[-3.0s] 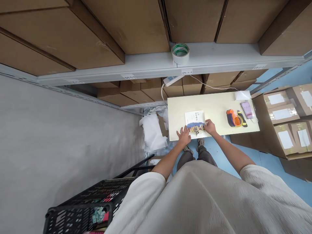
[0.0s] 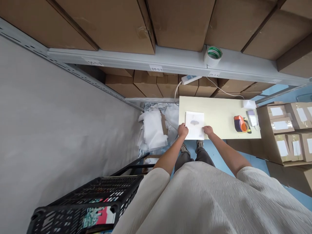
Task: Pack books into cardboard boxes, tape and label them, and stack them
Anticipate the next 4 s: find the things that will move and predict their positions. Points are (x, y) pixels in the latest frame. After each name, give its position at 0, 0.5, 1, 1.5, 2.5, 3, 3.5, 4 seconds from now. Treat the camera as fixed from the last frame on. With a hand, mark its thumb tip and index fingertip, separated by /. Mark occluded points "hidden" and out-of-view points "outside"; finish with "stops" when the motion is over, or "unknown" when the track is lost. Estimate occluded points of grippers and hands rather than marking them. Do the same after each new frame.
white book with blue cover illustration: (195, 125) (207, 121) (211, 118) stops
black and yellow utility knife: (248, 126) (248, 126) (248, 126) (248, 126) (242, 124) (239, 116) (210, 119) (205, 113)
left hand: (186, 128)/(187, 126) (198, 124)/(199, 123) (202, 122)/(201, 118) (207, 123)/(207, 119) (217, 127)/(218, 125) (214, 125)/(216, 123) (192, 127)/(193, 124) (188, 130)/(190, 124)
right hand: (202, 128)/(204, 128) (215, 125)/(216, 122) (218, 122)/(219, 120) (236, 120)/(234, 118) (245, 129)/(245, 127) (242, 117)/(239, 114) (212, 120)/(212, 120) (206, 113)/(207, 116)

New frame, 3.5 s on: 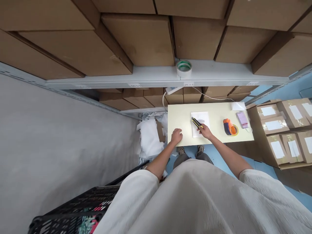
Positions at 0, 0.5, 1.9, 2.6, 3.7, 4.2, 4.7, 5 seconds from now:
white book with blue cover illustration: (201, 124) (201, 124) (201, 124) (201, 124) (201, 124) (200, 123) (198, 124) (193, 123)
black and yellow utility knife: (197, 124) (193, 119) (198, 129) (219, 113) (233, 69) (238, 70) stops
left hand: (180, 134)/(182, 131) (177, 137)/(179, 131) (176, 136)/(178, 132) (187, 132)/(188, 129) (193, 129)/(193, 125) (193, 128)/(193, 125) (191, 127)/(190, 125) (186, 127)/(185, 125)
right hand: (198, 126)/(198, 126) (194, 119)/(195, 121) (200, 129)/(202, 135) (225, 112)/(219, 117) (238, 80)/(235, 77) (208, 125)/(207, 123) (204, 126)/(206, 126) (199, 126)/(199, 125)

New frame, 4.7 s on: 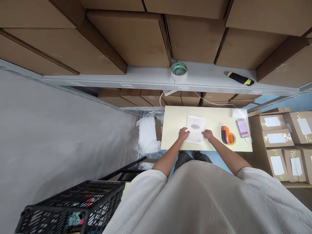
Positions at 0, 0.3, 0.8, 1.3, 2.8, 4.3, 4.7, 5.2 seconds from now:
white book with blue cover illustration: (195, 129) (189, 128) (177, 122) (174, 121) (179, 119) stops
left hand: (188, 132)/(187, 129) (182, 131)/(182, 128) (171, 128)/(170, 122) (171, 130)/(171, 123) (173, 167)/(172, 159) outside outside outside
right hand: (201, 132)/(203, 132) (196, 131)/(196, 130) (184, 125)/(185, 123) unknown

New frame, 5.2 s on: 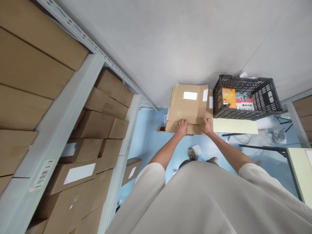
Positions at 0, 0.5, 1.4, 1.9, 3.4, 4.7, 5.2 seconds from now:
cardboard box with white labels: (189, 104) (188, 99) (238, 95) outside outside outside outside
left hand: (185, 128)/(187, 120) (181, 120)/(184, 109) (210, 116)/(221, 104) (275, 142)/(293, 136) (307, 164)/outside (290, 162)/(290, 156) (292, 162)/(289, 154)
right hand: (202, 125)/(201, 119) (202, 117)/(197, 113) (242, 122)/(239, 115) (311, 167)/outside (307, 186)/(309, 186) outside outside

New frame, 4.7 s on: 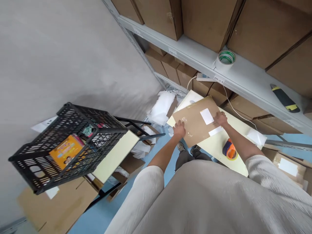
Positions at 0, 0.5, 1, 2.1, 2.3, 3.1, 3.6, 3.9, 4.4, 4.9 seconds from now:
cardboard box with white labels: (197, 121) (198, 121) (198, 123) (206, 121) (212, 115) (212, 121) (212, 124) (212, 126) (212, 128) (215, 128)
left hand: (184, 129)/(184, 122) (185, 128)/(181, 122) (182, 120)/(178, 113) (193, 104)/(192, 93) (197, 94)/(195, 84) unknown
right hand: (215, 117)/(216, 114) (216, 115)/(219, 111) (219, 120)/(222, 119) (232, 136)/(232, 137) (240, 134)/(239, 133) (239, 135)/(235, 135) (228, 137)/(238, 131) (230, 139)/(243, 126) (238, 137)/(233, 132) (245, 138)/(237, 131)

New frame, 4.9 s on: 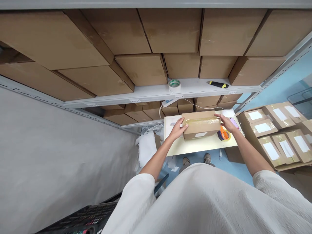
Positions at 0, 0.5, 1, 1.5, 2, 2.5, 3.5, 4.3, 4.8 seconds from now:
cardboard box with white labels: (201, 124) (203, 123) (204, 123) (204, 124) (206, 128) stops
orange and blue tape dispenser: (224, 133) (224, 133) (224, 133) (224, 133) (224, 133) (224, 133) (229, 129) (242, 119) (220, 116)
left hand: (187, 125)/(185, 117) (190, 124)/(188, 116) (191, 127)/(189, 119) (191, 125)/(189, 116) (193, 131)/(192, 122) (197, 132)/(198, 126) (204, 136)/(204, 130) stops
right hand: (220, 114)/(213, 115) (215, 122)/(215, 114) (218, 124)/(217, 117) (216, 122)/(216, 115) (220, 127)/(218, 119) (218, 128)/(217, 121) (221, 137)/(222, 136) (235, 125)/(232, 125) (218, 119)/(214, 119)

